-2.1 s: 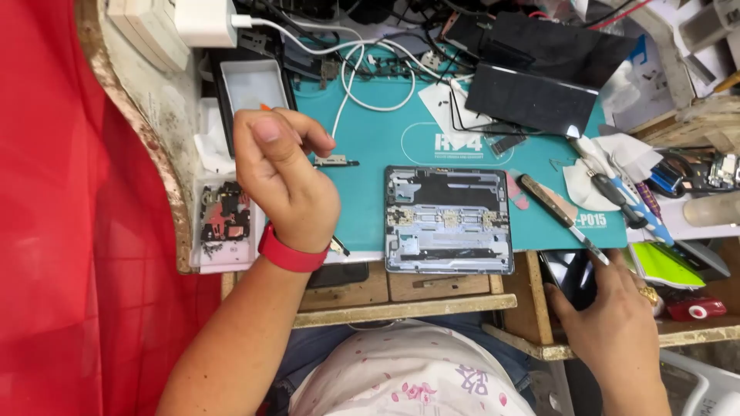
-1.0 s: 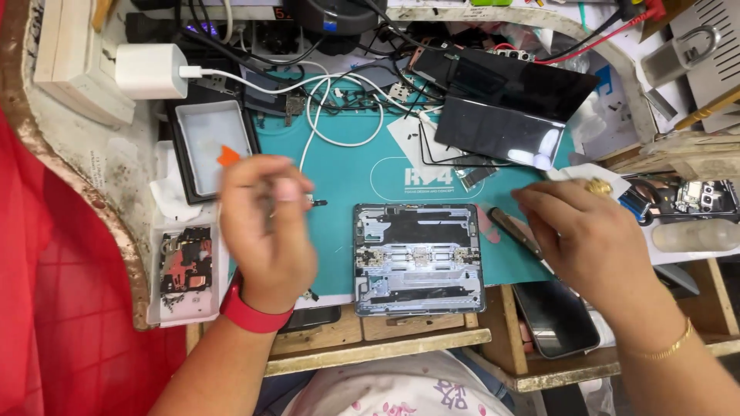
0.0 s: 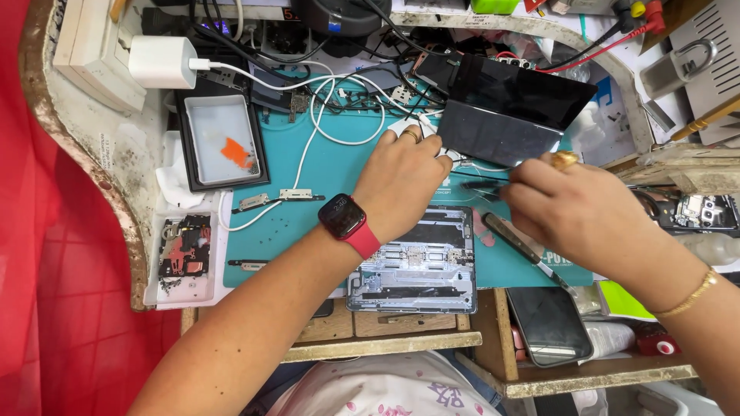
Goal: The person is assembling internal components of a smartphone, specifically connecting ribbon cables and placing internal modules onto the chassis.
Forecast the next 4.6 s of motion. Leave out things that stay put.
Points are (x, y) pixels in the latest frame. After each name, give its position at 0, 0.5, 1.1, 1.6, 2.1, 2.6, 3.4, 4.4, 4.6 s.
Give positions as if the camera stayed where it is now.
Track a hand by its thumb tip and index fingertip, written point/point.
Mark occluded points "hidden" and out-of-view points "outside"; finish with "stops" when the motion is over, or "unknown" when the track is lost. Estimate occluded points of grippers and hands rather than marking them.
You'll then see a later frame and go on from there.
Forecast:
small clear bag with flex connector: (486, 188) (554, 193) (465, 201) (417, 243) (411, 244) (422, 241) (433, 237) (384, 190) (391, 205)
short black flex connector: hidden hidden hidden hidden hidden hidden (439, 235) (394, 172) (409, 184)
left hand: (421, 168)/(436, 174) (457, 176)/(454, 163) (446, 188)/(454, 200) (406, 235)/(395, 250) (403, 216)/(397, 240) (399, 218)/(394, 230) (419, 232)/(415, 247) (343, 173)/(362, 185) (361, 183)/(375, 194)
right hand: (508, 204)/(517, 203) (584, 196)/(589, 197) (479, 212)/(482, 212) (411, 229)/(397, 216) (447, 239)/(439, 251) (448, 225)/(463, 214) (440, 242)/(441, 235) (447, 174)/(440, 164) (447, 184)/(453, 162)

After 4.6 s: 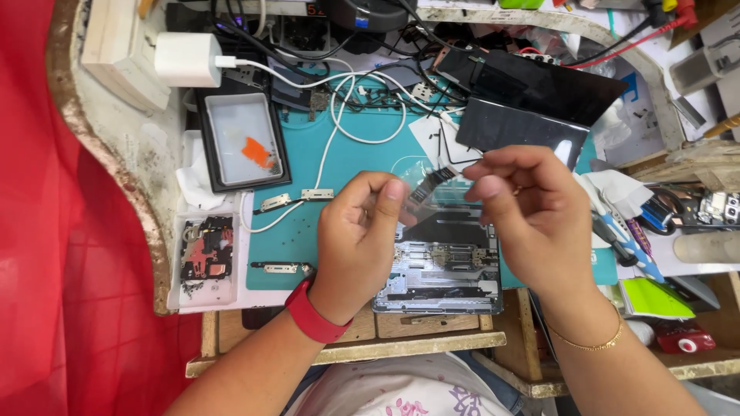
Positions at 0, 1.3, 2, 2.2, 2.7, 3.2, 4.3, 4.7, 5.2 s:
black foldable display panel: (536, 109) (536, 109) (536, 109) (539, 111) (544, 111) (555, 111) (557, 111) (560, 104) (581, 73)
small clear bag with flex connector: (419, 206) (452, 229) (430, 196) (384, 194) (326, 156) (329, 154) (422, 209) stops
left hand: (394, 185)/(405, 196) (443, 222)/(459, 200) (401, 195)/(411, 205) (371, 169)/(377, 175) (291, 153)/(304, 140) (295, 154)/(305, 138) (441, 126)/(482, 86) (449, 94)/(469, 94) (441, 100)/(459, 98)
right hand: (479, 185)/(485, 162) (462, 223)/(448, 226) (544, 163)/(551, 153) (600, 106)/(658, 73) (607, 104)/(612, 91) (621, 105)/(620, 96) (629, 107)/(625, 88) (631, 106)/(625, 80) (638, 94)/(631, 70)

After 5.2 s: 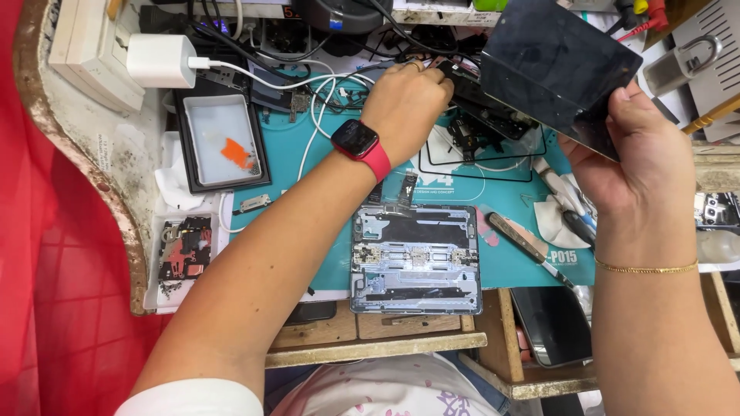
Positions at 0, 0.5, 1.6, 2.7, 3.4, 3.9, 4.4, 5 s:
black foldable display panel: (557, 72) (402, 108) (364, 88) stops
larger clear plastic bag: hidden hidden hidden (530, 131) (534, 160) (460, 172) (422, 184) (456, 200)
long black ribbon cable: hidden hidden hidden hidden (514, 159) (440, 151) (403, 184) (427, 216)
left hand: (421, 99)/(438, 96) (320, 116)/(312, 104) (307, 115)/(279, 90) (451, 144)/(459, 150) (444, 140)/(457, 144) (443, 175)/(450, 172) (421, 196)/(428, 196) (430, 200)/(438, 220)
right hand: (609, 91)/(602, 68) (458, 108)/(446, 89) (513, 172)/(506, 170) (526, 163)/(521, 171) (583, 157)/(580, 169) (519, 189)/(527, 164) (482, 198)/(480, 204) (520, 184)/(518, 185)

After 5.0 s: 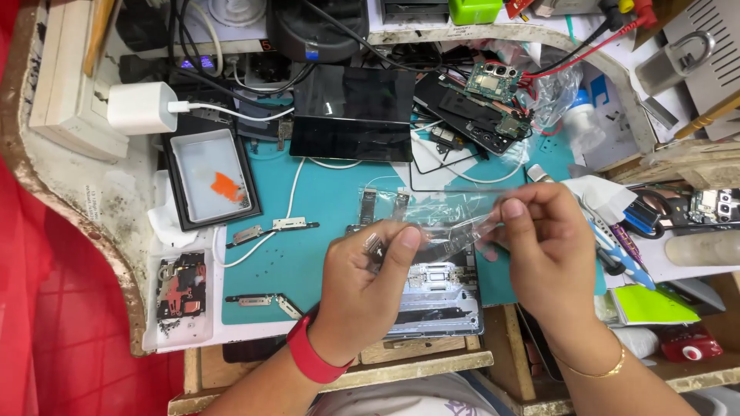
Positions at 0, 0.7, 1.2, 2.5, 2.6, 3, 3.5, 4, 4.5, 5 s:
larger clear plastic bag: (445, 226) (444, 229) (449, 238) (447, 249) (449, 250) (448, 236) (452, 226) (452, 228) (362, 163) (520, 82)
long black ribbon cable: (416, 245) (428, 246) (433, 243) (423, 249) (423, 246) (425, 233) (431, 228) (435, 227) (575, 196) (550, 175)
left hand: (413, 234)/(427, 250) (423, 241)/(431, 246) (436, 249)/(441, 242) (412, 231)/(438, 224) (401, 236)/(435, 212) (421, 249)/(430, 240) (416, 237)/(432, 257) (404, 228)/(407, 263) (336, 185)/(355, 191) (489, 66)/(452, 72)
right hand: (511, 204)/(509, 205) (496, 223)/(477, 206) (495, 250)/(485, 235) (479, 267)/(466, 252) (472, 262)/(461, 259) (467, 266)/(458, 253) (481, 243)/(471, 234) (476, 237)/(472, 236) (617, 208)/(608, 214) (586, 191)/(585, 194)

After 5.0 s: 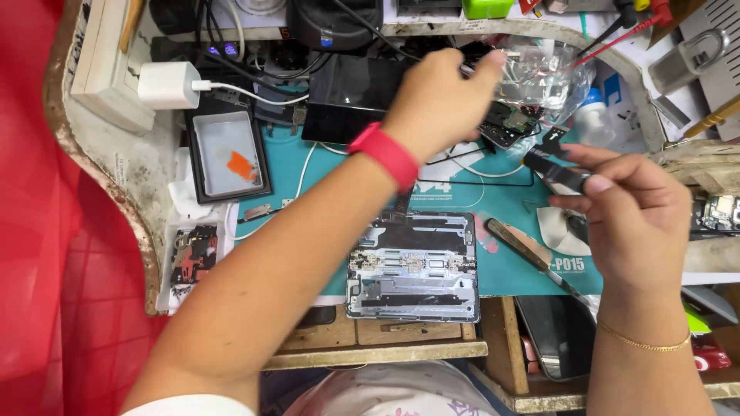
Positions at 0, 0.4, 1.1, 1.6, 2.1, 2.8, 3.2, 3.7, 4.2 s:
small clear bag with flex connector: (376, 188) (376, 188) (482, 167) (573, 149) (563, 142) stops
short black flex connector: (404, 200) (404, 200) (404, 200) (404, 200) (404, 200) (414, 194) (504, 209) stops
larger clear plastic bag: (534, 75) (517, 73) stops
long black ribbon cable: (556, 165) (477, 184) (466, 192) (466, 192) (466, 192) (466, 192) (466, 192) (461, 188) (461, 188)
left hand: (499, 53)/(466, 61) (371, 182)/(352, 187) (370, 178)/(371, 180) (454, 188)/(458, 155) (345, 178)/(353, 161) (350, 190)/(354, 171) (370, 200)/(374, 187) (367, 202)/(372, 185) (344, 184)/(345, 165)
right hand: (591, 182)/(589, 186) (516, 199)/(515, 204) (525, 184)/(531, 169) (610, 145)/(595, 141) (478, 210)/(464, 199) (426, 191)/(427, 193) (534, 191)/(524, 188) (449, 200)/(474, 193) (470, 192)/(479, 206)

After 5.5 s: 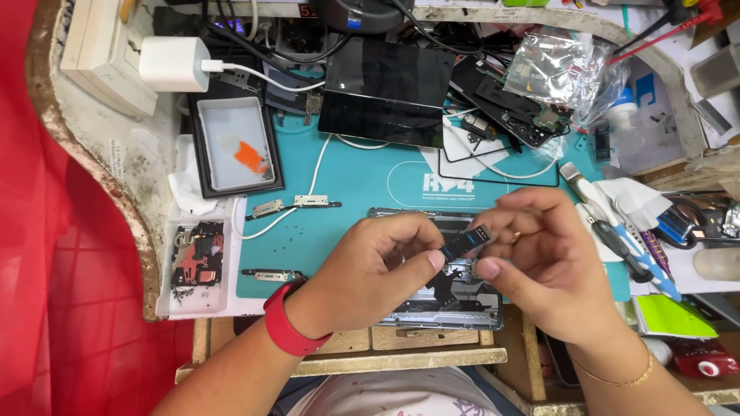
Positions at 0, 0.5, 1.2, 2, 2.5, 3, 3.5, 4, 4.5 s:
foldable phone chassis: (437, 269) (437, 269) (437, 269) (437, 269) (437, 269) (437, 269) (442, 277) (441, 205) (435, 204)
long black ribbon cable: (451, 257) (443, 270) (446, 240) (419, 258) (412, 220) (479, 362) (542, 333) (451, 273) (475, 259)
left hand: (441, 255)/(433, 271) (449, 256)/(445, 268) (440, 235)/(440, 238) (424, 227)/(420, 231) (408, 220)/(409, 222) (467, 371)/(463, 360) (395, 316)/(411, 300) (394, 206)/(400, 176) (367, 196)/(382, 176)
right hand: (485, 266)/(503, 208) (466, 276)/(484, 227) (477, 254)/(468, 256) (519, 317)/(515, 337) outside (465, 368)/(468, 347) (545, 356)/(540, 341) (450, 274)/(445, 280) (479, 251)/(479, 252)

